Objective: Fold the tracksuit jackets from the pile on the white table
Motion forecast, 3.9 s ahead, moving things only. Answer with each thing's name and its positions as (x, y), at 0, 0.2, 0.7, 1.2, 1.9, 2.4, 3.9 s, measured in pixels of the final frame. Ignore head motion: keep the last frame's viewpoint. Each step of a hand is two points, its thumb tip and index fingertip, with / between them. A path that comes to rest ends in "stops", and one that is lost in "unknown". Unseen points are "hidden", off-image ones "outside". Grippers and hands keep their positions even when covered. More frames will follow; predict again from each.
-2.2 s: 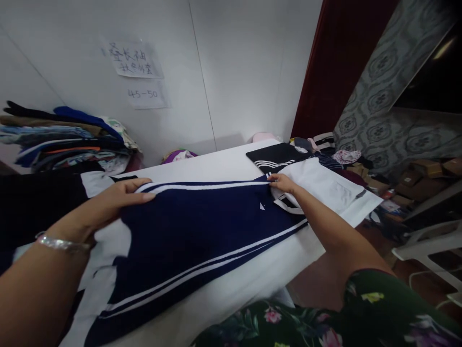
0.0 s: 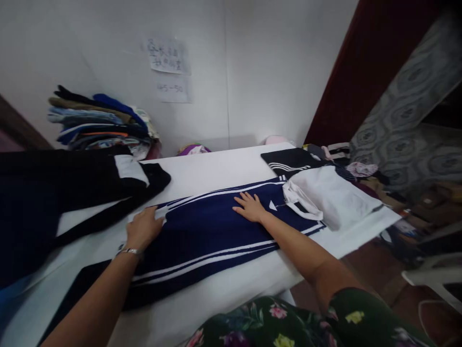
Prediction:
navy tracksuit jacket with white stripes: (209, 234) (214, 231) (217, 225) (213, 226) (212, 230) (221, 230) (220, 231)
left hand: (162, 215)/(158, 207) (184, 207)/(182, 198) (192, 214)/(189, 204) (194, 212)/(189, 202) (168, 210)/(159, 211) (146, 221)/(139, 217) (136, 233)/(126, 237)

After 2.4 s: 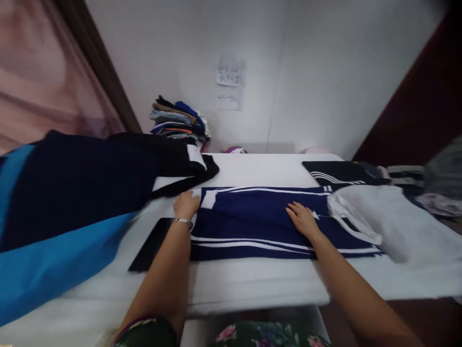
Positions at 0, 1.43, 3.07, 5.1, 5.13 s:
left hand: (200, 196)/(194, 192) (193, 203)/(185, 205) unknown
right hand: (288, 209)/(287, 205) (281, 213)/(278, 204) (314, 193)/(314, 194) (323, 188)/(319, 184) (323, 188)/(319, 183)

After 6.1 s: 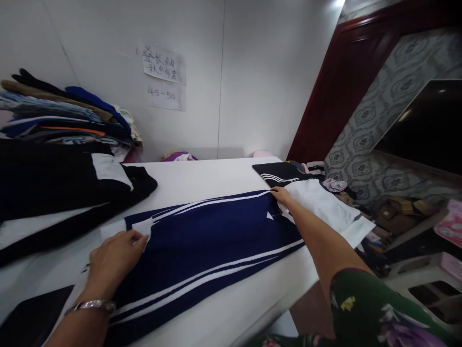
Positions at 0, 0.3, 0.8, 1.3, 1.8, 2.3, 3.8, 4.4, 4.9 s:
navy tracksuit jacket with white stripes: (213, 243) (208, 244) (209, 244) (208, 246) (226, 243) (229, 239) (222, 240) (268, 225) (270, 223)
left hand: (146, 233)/(142, 243) (135, 228)/(133, 239) (138, 235)/(133, 244) (137, 233)/(133, 240) (124, 238)/(114, 238) (133, 229)/(119, 239) (178, 199)/(172, 183) (294, 167)/(283, 169) (255, 204)/(248, 192)
right hand: (272, 191)/(270, 190) (272, 192)/(270, 192) (265, 190)/(264, 189) (237, 209)/(239, 202) (210, 247)/(209, 228) (211, 247)/(209, 229) (212, 213)/(207, 196) unknown

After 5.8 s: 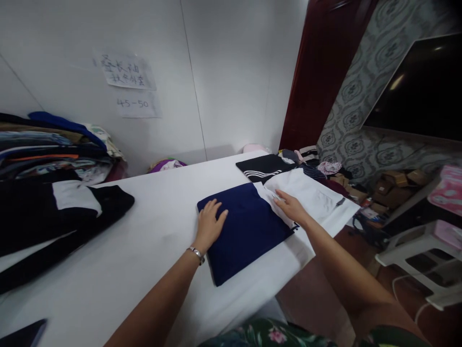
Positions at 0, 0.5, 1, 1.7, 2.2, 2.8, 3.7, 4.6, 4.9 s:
navy tracksuit jacket with white stripes: (244, 227) (241, 227) (208, 246) (210, 245) (209, 251) (212, 249) (208, 244) stops
left hand: (224, 211)/(221, 204) (210, 210)/(204, 203) (167, 231)/(156, 226) (194, 237)/(190, 227) (193, 217)/(188, 209) (192, 217)/(185, 211) (161, 245)/(151, 241) (173, 249)/(156, 243) (172, 249)/(156, 243)
right hand: (275, 199)/(275, 190) (266, 205)/(268, 196) (239, 225)/(241, 211) (239, 206)/(239, 200) (208, 208)/(211, 194) (211, 209)/(216, 201) (253, 237)/(253, 227) (252, 231)/(251, 223) (218, 237)/(219, 216)

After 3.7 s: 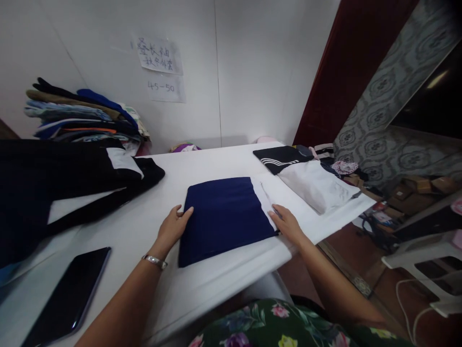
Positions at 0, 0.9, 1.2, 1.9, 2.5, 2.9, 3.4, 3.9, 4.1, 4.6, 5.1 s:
navy tracksuit jacket with white stripes: (227, 215) (228, 215) (227, 215) (226, 218) (225, 217) (227, 215) (231, 215) (245, 202) stops
left hand: (192, 207)/(181, 205) (201, 212)/(185, 207) (200, 212)/(185, 207) (199, 211)/(186, 208) (200, 211)/(187, 208) (199, 209)/(187, 209) (206, 212)/(195, 208) (206, 215)/(206, 212) (201, 201)/(199, 197) (205, 187)/(206, 192) (209, 187)/(203, 196)
right hand: (270, 212)/(269, 206) (269, 208)/(267, 201) (240, 206)/(241, 190) (227, 187)/(232, 179) (247, 194)/(247, 187) (266, 203)/(270, 196) (265, 196)/(265, 183) (284, 187)/(283, 182) (282, 217)/(281, 214) (250, 250)/(253, 251) (247, 247)/(253, 249)

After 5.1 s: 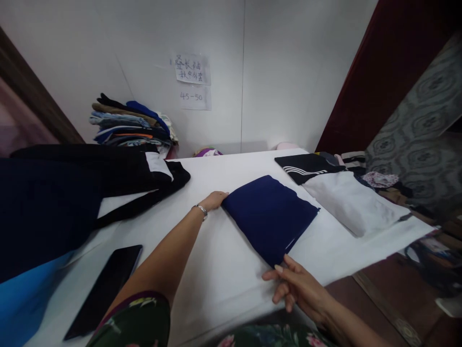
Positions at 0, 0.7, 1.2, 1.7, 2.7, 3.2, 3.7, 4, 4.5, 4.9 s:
left hand: (232, 193)/(225, 202) (227, 193)/(222, 196) (234, 188)/(228, 198) (237, 182)/(233, 194) (248, 184)/(242, 189) (251, 182)/(245, 187) (271, 190)/(265, 183) (271, 190)/(264, 183) (268, 190)/(263, 185) (243, 210)/(237, 201)
right hand: (274, 266)/(279, 268) (270, 263)/(281, 278) (284, 239)/(287, 260) (295, 229)/(294, 236) (307, 210)/(309, 214) (310, 207)/(315, 212) (278, 198)/(281, 187) (279, 196)/(284, 187) (278, 192)/(282, 184) (283, 192)/(286, 185)

